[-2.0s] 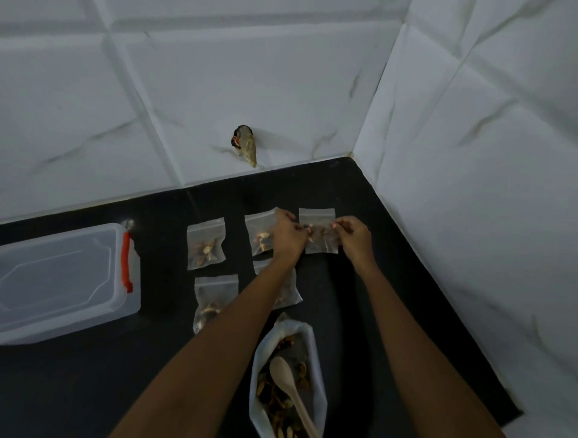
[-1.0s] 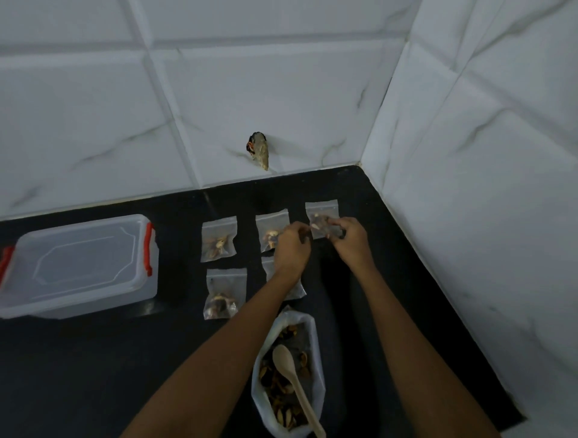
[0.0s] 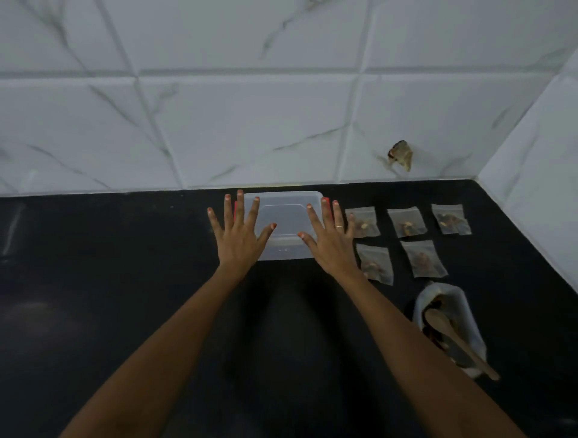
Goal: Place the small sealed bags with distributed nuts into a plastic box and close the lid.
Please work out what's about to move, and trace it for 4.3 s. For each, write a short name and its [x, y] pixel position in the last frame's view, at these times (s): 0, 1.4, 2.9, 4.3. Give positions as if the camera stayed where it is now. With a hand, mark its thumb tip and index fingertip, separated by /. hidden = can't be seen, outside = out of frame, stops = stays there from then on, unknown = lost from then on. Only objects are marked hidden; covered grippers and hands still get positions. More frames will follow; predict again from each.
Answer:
clear plastic box with red latches: [284, 237] [288, 313] [291, 330] [291, 326]
clear plastic lid: [283, 217] [287, 302] [291, 323] [293, 324]
left hand: [274, 224]/[254, 195] [243, 295]/[232, 265] [306, 315]/[297, 277] [216, 282]/[255, 291]
right hand: [300, 232]/[311, 200] [337, 297]/[332, 274] [356, 294]/[361, 280] [244, 279]/[242, 273]

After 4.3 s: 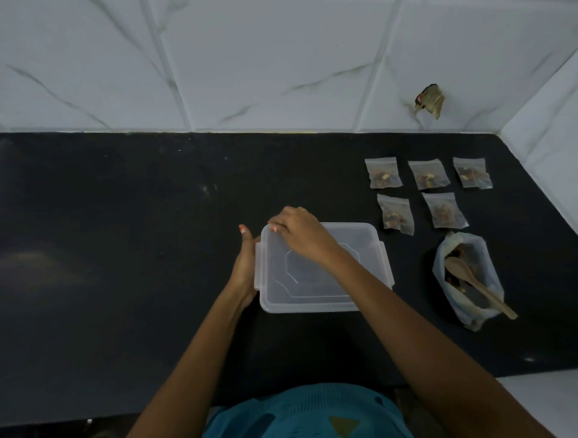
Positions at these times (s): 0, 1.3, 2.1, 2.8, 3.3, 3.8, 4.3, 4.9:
clear plastic lid: [322, 267] [323, 266] [311, 186] [299, 198] stops
small zip bag of nuts: [396, 214] [396, 214] [396, 214] [396, 214] [396, 214] [404, 212] [404, 213] [435, 194]
small zip bag of nuts: [444, 210] [444, 210] [444, 210] [444, 210] [444, 210] [445, 209] [439, 211] [462, 197]
left hand: [244, 224]/[283, 235] [275, 263]/[261, 241] [264, 181]/[257, 175] [265, 196]/[252, 189] [326, 176]/[319, 176] [397, 204]/[377, 197] [403, 208]/[375, 205] [421, 189]/[416, 186]
right hand: [273, 222]/[268, 218] [376, 246]/[383, 226] [359, 174]/[360, 172] [338, 191]/[340, 186] [379, 190]/[379, 182] [451, 201]/[457, 194] [440, 207]/[444, 210] [466, 194]/[463, 191]

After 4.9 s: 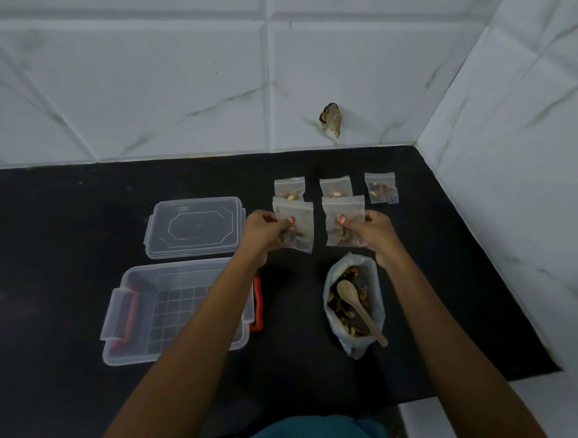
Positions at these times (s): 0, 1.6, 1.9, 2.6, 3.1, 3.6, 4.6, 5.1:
small zip bag of nuts: [290, 190] [290, 190] [290, 190] [290, 190] [290, 190] [295, 194] [230, 216] [149, 303]
small zip bag of nuts: [336, 188] [336, 188] [336, 188] [336, 188] [336, 188] [336, 191] [290, 215] [208, 293]
small zip bag of nuts: [294, 224] [193, 310] [195, 309] [185, 320] stops
small zip bag of nuts: [343, 220] [212, 312] [216, 310] [226, 317] stops
left hand: [291, 217]/[284, 215] [175, 310]/[172, 288] [179, 312]/[180, 289] [217, 256]/[215, 241] [286, 201]/[274, 197] [297, 196]/[272, 189] [232, 216]/[229, 214] [149, 302]/[139, 305]
right hand: [339, 219]/[345, 214] [221, 298]/[216, 310] [205, 305]/[213, 290] [243, 256]/[248, 241] [325, 204]/[334, 195] [332, 194]/[347, 191] [287, 225]/[292, 218] [206, 304]/[232, 263]

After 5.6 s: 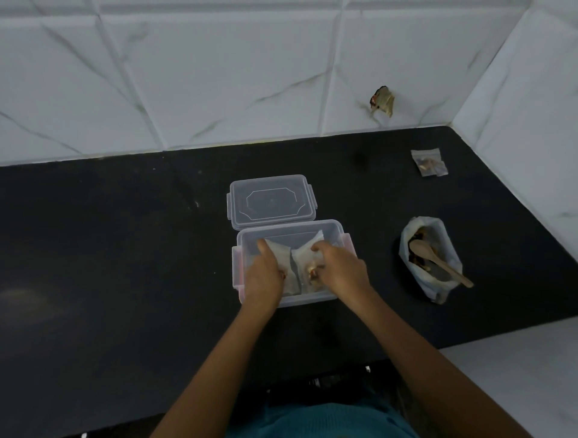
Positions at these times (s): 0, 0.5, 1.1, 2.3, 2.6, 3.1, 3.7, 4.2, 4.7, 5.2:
small zip bag of nuts: [429, 163] [429, 163] [429, 163] [430, 161] [428, 160] [418, 157] [373, 203] [310, 250] [297, 266] [295, 269]
small zip bag of nuts: [281, 266] [281, 270] hidden [268, 279] stops
small zip bag of nuts: [310, 263] [309, 266] [324, 268] stops
left hand: [280, 264]/[263, 237] [278, 264]/[273, 244] [299, 235]/[295, 224] [369, 224]/[340, 204] [369, 224]/[340, 203] [364, 226]/[341, 200] [349, 233]/[340, 204] [300, 252]/[290, 244] [283, 260]/[279, 259] [277, 220]/[275, 221]
right hand: [317, 262]/[312, 245] [319, 259]/[319, 260] [326, 238]/[326, 229] [428, 154]/[440, 165] [424, 161]/[436, 163] [412, 161]/[415, 159] [368, 207]/[365, 204] [309, 256]/[313, 248] [309, 260]/[314, 259] [304, 222]/[310, 221]

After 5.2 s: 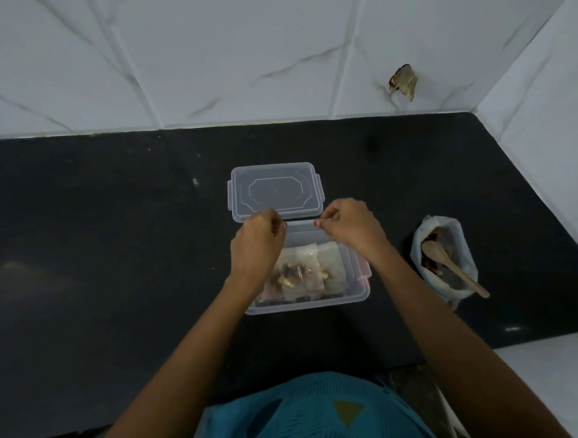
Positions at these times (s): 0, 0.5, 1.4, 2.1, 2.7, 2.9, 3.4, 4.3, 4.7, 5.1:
clear plastic lid: [275, 191] [275, 191] [292, 193] [301, 262] stops
left hand: [281, 218]/[280, 218] [237, 198]/[222, 190] [236, 196]/[225, 180] [250, 273]/[231, 251] [243, 237]/[238, 233] [239, 234]/[230, 231] [248, 292]/[237, 277] [299, 253]/[284, 218] [338, 261]/[314, 219] [339, 261]/[315, 220]
right hand: [312, 220]/[318, 220] [310, 187]/[320, 185] [345, 193]/[345, 187] [355, 258]/[361, 243] [339, 223]/[345, 226] [339, 220]/[346, 225] [357, 278]/[358, 267] [317, 243]/[320, 213] [360, 230]/[348, 239] [351, 246]/[354, 239]

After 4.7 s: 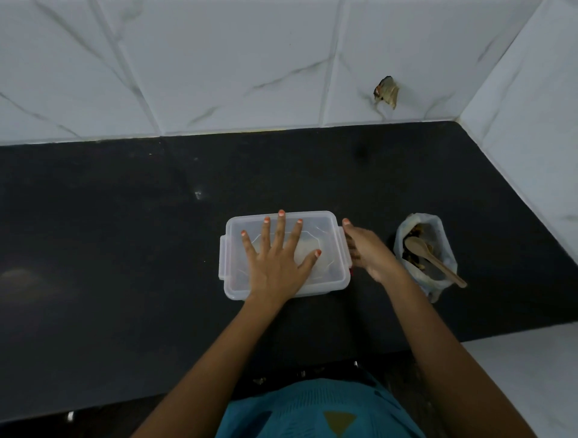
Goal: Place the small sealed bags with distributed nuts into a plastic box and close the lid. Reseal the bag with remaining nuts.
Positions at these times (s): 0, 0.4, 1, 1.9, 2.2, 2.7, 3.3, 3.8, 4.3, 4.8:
clear plastic box with red latches: [285, 260] [285, 259] [289, 260] [290, 259] [287, 260] [284, 238] [267, 174] stops
clear plastic lid: [285, 255] [285, 254] [286, 256] [287, 255] [285, 254] [282, 229] [266, 160] stops
left hand: [319, 250]/[298, 212] [319, 250]/[298, 213] [227, 227]/[221, 216] [234, 249]/[222, 225] [243, 248]/[213, 228] [237, 224]/[216, 206] [229, 155]/[212, 145] [228, 158]/[205, 143] [301, 191]/[291, 165] [404, 244]/[391, 212]
right hand: [341, 223]/[331, 233] [333, 237]/[336, 231] [259, 244]/[273, 205] [247, 252]/[260, 213] [312, 227]/[322, 203] [318, 214]/[329, 201] [295, 148]/[303, 143] [297, 150]/[310, 142] [356, 192]/[352, 186] [436, 248]/[433, 238]

